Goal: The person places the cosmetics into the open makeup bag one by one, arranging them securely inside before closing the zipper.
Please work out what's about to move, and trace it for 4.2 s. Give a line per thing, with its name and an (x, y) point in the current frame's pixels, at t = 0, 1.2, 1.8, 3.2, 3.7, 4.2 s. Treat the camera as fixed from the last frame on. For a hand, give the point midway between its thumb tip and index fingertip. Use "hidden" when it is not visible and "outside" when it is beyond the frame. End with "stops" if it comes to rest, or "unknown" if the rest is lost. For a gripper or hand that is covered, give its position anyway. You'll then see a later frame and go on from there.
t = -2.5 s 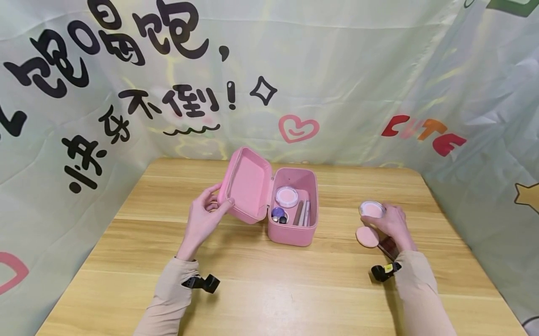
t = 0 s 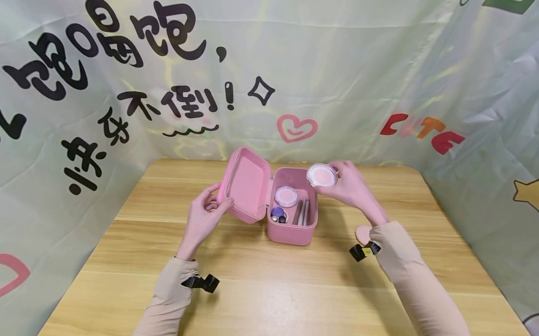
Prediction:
round white and pink compact: (322, 175) (288, 160) (286, 170) (286, 191) stops
right hand: (326, 179) (292, 167) (293, 175) (287, 192) (290, 197) (289, 198)

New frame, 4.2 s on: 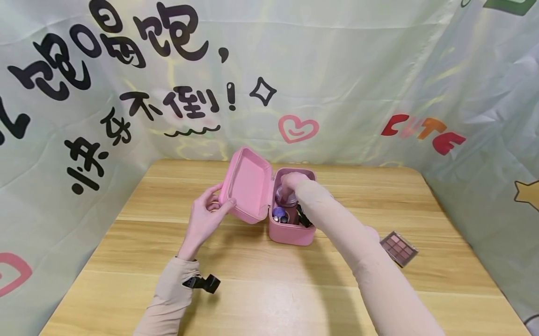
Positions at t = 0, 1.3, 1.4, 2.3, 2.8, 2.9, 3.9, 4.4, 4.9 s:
right hand: (290, 199) (290, 195) (289, 197) (331, 182) (378, 202) (384, 209) (407, 244) (410, 250) (409, 251)

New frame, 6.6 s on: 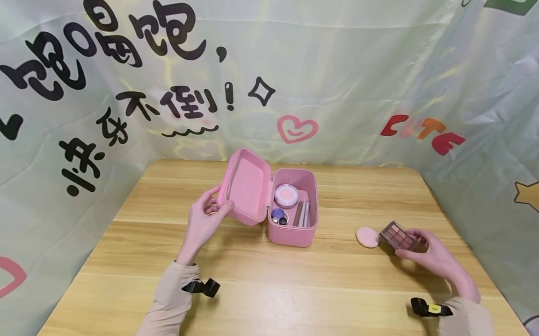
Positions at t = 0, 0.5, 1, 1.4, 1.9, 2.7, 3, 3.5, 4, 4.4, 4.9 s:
eyeshadow palette: (398, 238) (398, 223) (385, 207) (370, 196) (351, 186) (321, 175) (311, 172) (299, 176) (291, 185) (289, 189) (288, 192)
right hand: (409, 244) (406, 227) (395, 210) (380, 198) (361, 189) (330, 176) (321, 172) (307, 176) (299, 186) (299, 195) (299, 198)

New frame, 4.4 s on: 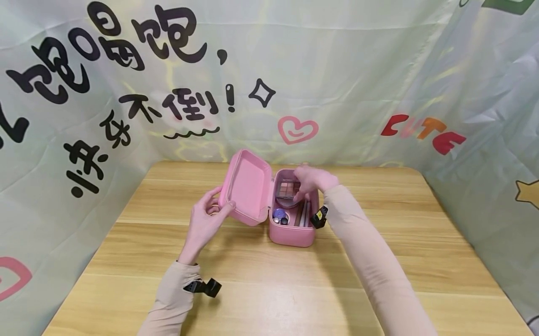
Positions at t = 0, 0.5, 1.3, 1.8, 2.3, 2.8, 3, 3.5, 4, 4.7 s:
right hand: (300, 195) (300, 198) (300, 196) (300, 197) (294, 178) (338, 186) (360, 200) (380, 238) (376, 240) (372, 244)

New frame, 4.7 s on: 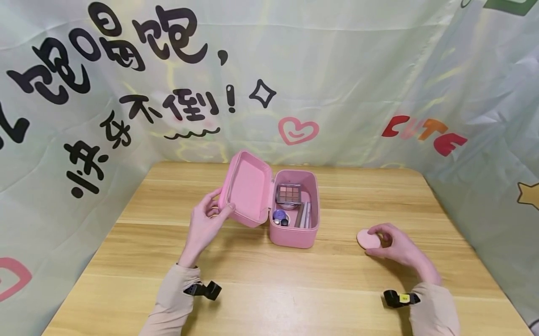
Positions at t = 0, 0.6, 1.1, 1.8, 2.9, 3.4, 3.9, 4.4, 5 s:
round pink powder puff: (369, 239) (369, 239) (369, 230) (352, 204) (311, 184) (300, 179) (290, 175) (290, 181) (290, 187)
right hand: (373, 245) (373, 244) (373, 232) (356, 209) (317, 188) (304, 182) (295, 177) (294, 182) (293, 187)

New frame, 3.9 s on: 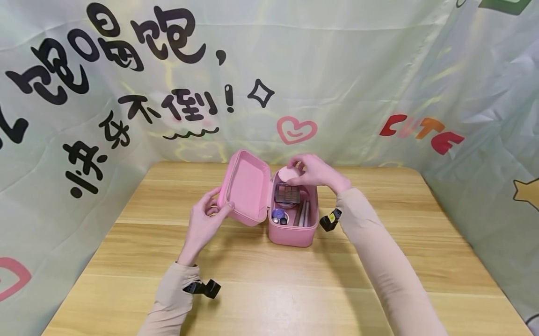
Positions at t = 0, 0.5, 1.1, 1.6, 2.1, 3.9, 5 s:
pink makeup bag with hinged lid: (270, 199) (270, 199) (270, 199) (269, 199) (270, 199) (271, 197) (284, 196)
round pink powder puff: (289, 175) (288, 180) (288, 187) (288, 189) (288, 189) (288, 190) hidden
right hand: (293, 177) (292, 181) (292, 186) (290, 189) (291, 189) (328, 185) (302, 181)

